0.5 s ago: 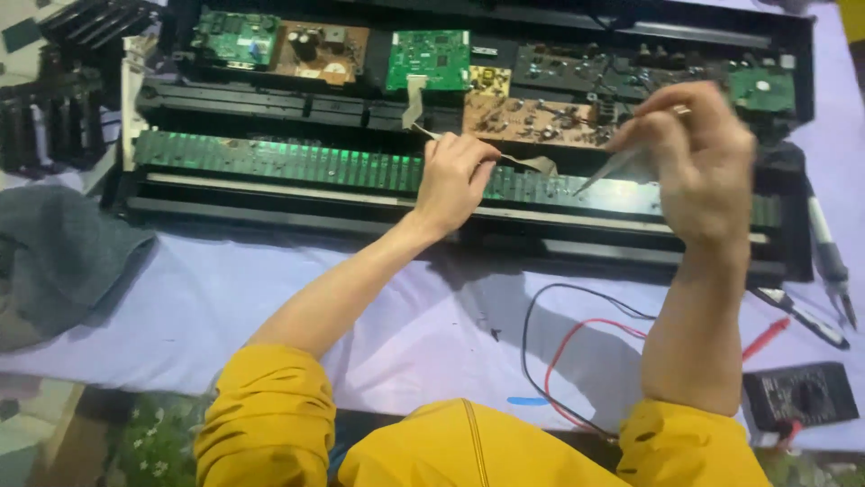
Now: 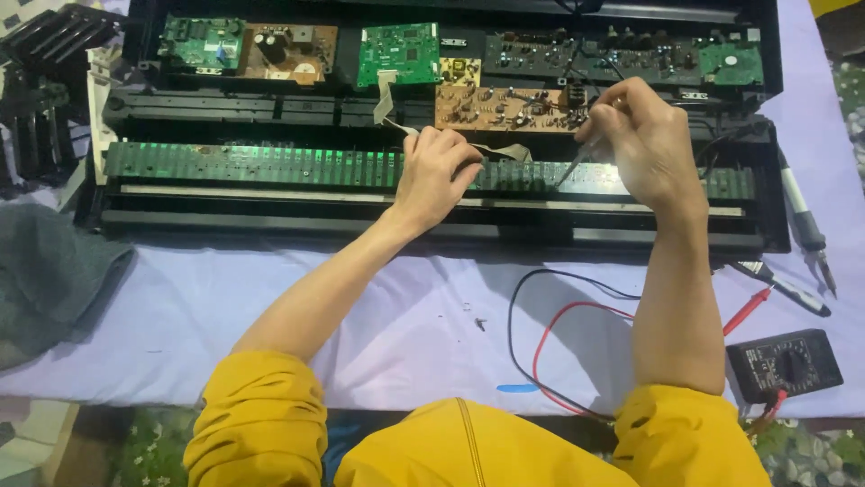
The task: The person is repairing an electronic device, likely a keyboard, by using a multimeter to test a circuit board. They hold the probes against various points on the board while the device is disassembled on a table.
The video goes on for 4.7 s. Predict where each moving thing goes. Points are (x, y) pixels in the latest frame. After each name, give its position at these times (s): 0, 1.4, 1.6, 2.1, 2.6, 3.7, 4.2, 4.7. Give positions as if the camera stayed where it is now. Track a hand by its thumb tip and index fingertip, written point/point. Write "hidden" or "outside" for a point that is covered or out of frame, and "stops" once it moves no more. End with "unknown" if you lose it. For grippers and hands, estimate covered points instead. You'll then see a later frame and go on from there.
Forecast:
slim metal screwdriver: (584, 150) (588, 144) (581, 144) (585, 154) (569, 159) (578, 154) stops
left hand: (479, 166)/(477, 160) (479, 165)/(476, 158) (479, 164)/(477, 158) (480, 167)/(477, 158) (543, 194)/(540, 180) (544, 193)/(542, 185) stops
right hand: (601, 108)/(593, 114) (603, 103)/(595, 110) (587, 91)/(583, 112) (655, 80)/(614, 119) (579, 105)/(568, 153) (590, 114)/(582, 102) (619, 86)/(586, 112) (580, 92)/(592, 99)

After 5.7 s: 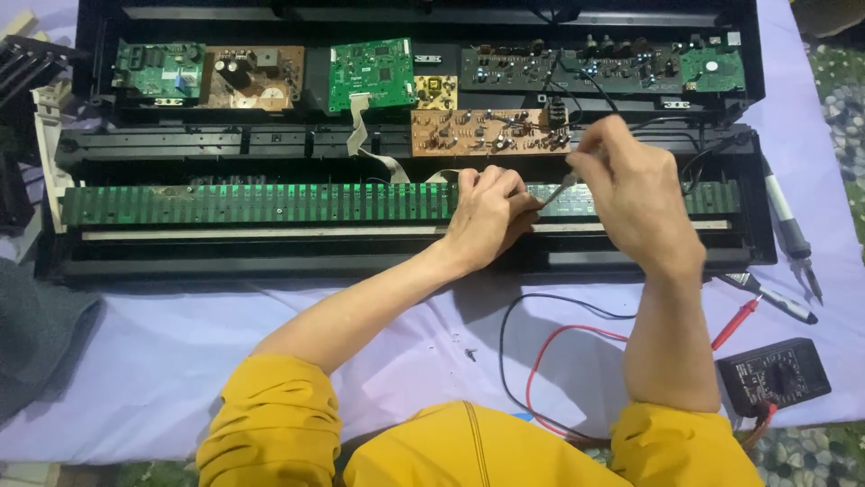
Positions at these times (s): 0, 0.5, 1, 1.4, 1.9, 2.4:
slim metal screwdriver: (569, 179) (571, 176) (565, 180) (563, 189) (561, 184) (699, 155)
right hand: (574, 154)/(586, 153) (574, 146)/(578, 144) (566, 152)/(564, 142) (566, 172)/(557, 166) (557, 171)/(554, 166) (731, 124)/(745, 101)

